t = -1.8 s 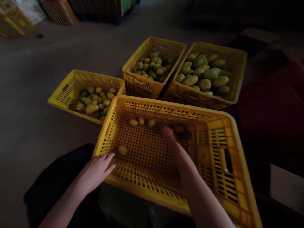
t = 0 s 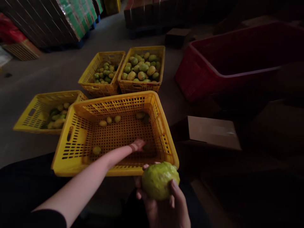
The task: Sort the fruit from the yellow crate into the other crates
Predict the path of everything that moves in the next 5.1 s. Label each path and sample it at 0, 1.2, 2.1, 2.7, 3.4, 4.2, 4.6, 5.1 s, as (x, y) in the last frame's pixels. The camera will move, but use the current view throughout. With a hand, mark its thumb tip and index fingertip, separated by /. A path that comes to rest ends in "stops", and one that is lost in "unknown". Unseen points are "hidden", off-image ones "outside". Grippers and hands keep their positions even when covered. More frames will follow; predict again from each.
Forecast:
bumpy green fruit: (161, 181) (61, 141) (75, 149) (69, 149) (73, 140) (54, 143) (34, 157) (37, 161)
large bumpy green fruit: (146, 148) (50, 141) (62, 146) (67, 148) (78, 146) (69, 146) (70, 145) (63, 156)
left hand: (145, 153)/(147, 146) (55, 153)/(52, 129) unknown
right hand: (169, 175)/(156, 160) (70, 143)/(67, 129) (83, 130)/(77, 145) (70, 139)/(79, 132) (70, 156)/(81, 137) (58, 157)/(72, 135) (61, 156)/(73, 136) (59, 166)/(56, 148)

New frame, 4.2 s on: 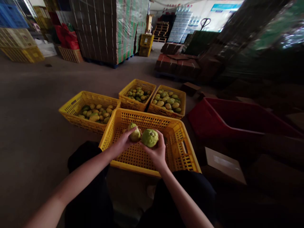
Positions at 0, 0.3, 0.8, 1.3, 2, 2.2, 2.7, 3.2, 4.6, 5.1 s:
bumpy green fruit: (134, 132) (134, 137) (131, 140) (132, 134) (132, 134) (134, 135) (137, 135) (137, 137) (130, 139) (130, 135)
large bumpy green fruit: (150, 138) (148, 138) (144, 144) (146, 142) (147, 142) (147, 142) (151, 138) (151, 139) (151, 147) (151, 143)
left hand: (137, 127)/(139, 128) (132, 125)/(136, 133) (131, 128)/(135, 136) (129, 128)/(134, 129) (128, 129)/(137, 133) (133, 128)/(137, 133) (144, 145)/(141, 132) (144, 148)/(142, 133) (129, 127)/(135, 132) (128, 126)/(135, 124)
right hand: (140, 143)/(151, 132) (139, 143)/(149, 133) (137, 150)/(142, 136) (148, 134)/(146, 135) (150, 134)/(146, 136) (148, 134)/(145, 136) (144, 141)/(151, 133) (144, 143)/(151, 132) (156, 135)/(146, 139) (157, 135)/(148, 131)

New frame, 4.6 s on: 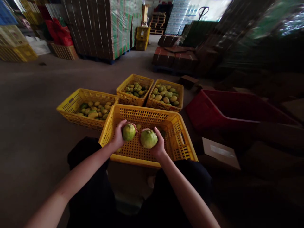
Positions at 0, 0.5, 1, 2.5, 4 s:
bumpy green fruit: (129, 132) (128, 128) (128, 126) (132, 123) (133, 121)
large bumpy green fruit: (149, 139) (149, 135) (149, 131) (149, 125) (152, 127)
left hand: (127, 120)/(133, 126) (126, 120)/(132, 118) (124, 121)/(128, 119) (132, 123)/(131, 117) (131, 121)/(133, 113)
right hand: (153, 127)/(144, 132) (154, 127)/(146, 124) (154, 125)/(148, 126) (144, 132)/(154, 123) (149, 132)/(157, 123)

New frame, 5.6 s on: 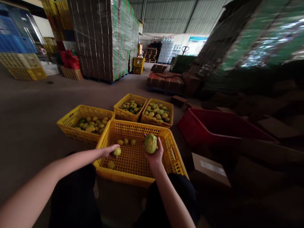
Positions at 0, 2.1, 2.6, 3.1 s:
left hand: (123, 141)/(124, 142) (107, 147)/(107, 145) (104, 143)/(104, 140) (101, 144)/(100, 140)

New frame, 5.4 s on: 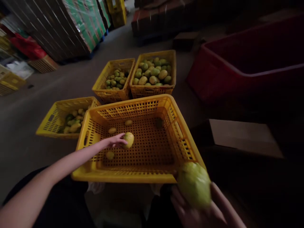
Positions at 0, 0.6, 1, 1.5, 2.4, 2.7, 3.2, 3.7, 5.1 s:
bumpy yellow-green fruit: hidden (73, 145) (94, 139) (83, 146) (93, 146) (89, 143) (78, 143) (67, 143) (70, 151)
large yellow-green fruit: (128, 140) (91, 140) (84, 139) (82, 140) (95, 139) (92, 141) (100, 144) (80, 163) (93, 150)
left hand: (130, 143)/(130, 136) (94, 154)/(91, 131) (86, 147)/(74, 128) (82, 153)/(73, 130) (84, 136)/(94, 131) (81, 133)/(90, 134) (86, 136)/(97, 133) (73, 130)/(83, 129) (75, 136)/(76, 139)

